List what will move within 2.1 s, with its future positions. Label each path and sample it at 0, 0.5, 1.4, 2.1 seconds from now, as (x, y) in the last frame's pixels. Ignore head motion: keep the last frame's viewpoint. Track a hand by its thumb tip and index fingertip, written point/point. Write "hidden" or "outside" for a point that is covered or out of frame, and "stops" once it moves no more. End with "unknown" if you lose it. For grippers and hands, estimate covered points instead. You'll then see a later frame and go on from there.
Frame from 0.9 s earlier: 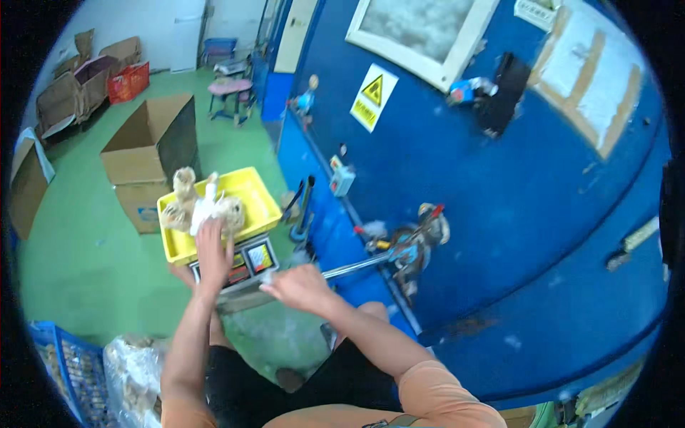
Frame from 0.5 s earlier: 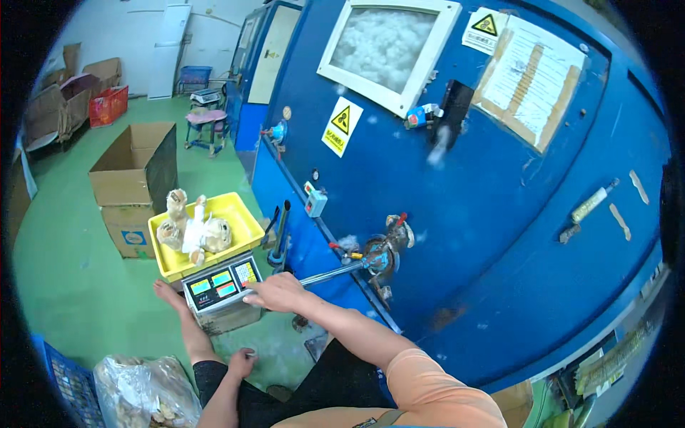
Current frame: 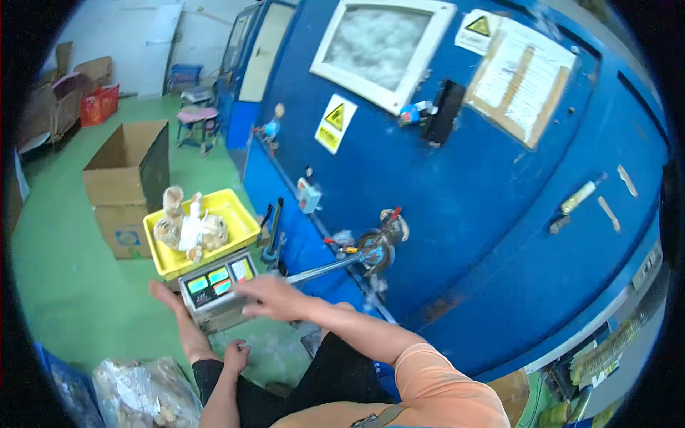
cream teddy bear in a white shirt: (193, 230) (193, 230) (208, 270) (282, 290)
left hand: (247, 349)/(242, 344) (184, 310)/(181, 305) (214, 271)/(198, 244) (297, 296)/(284, 271)
right hand: (249, 309)/(239, 288) (278, 272)/(274, 264) (296, 250)/(301, 253) (296, 250)/(305, 258)

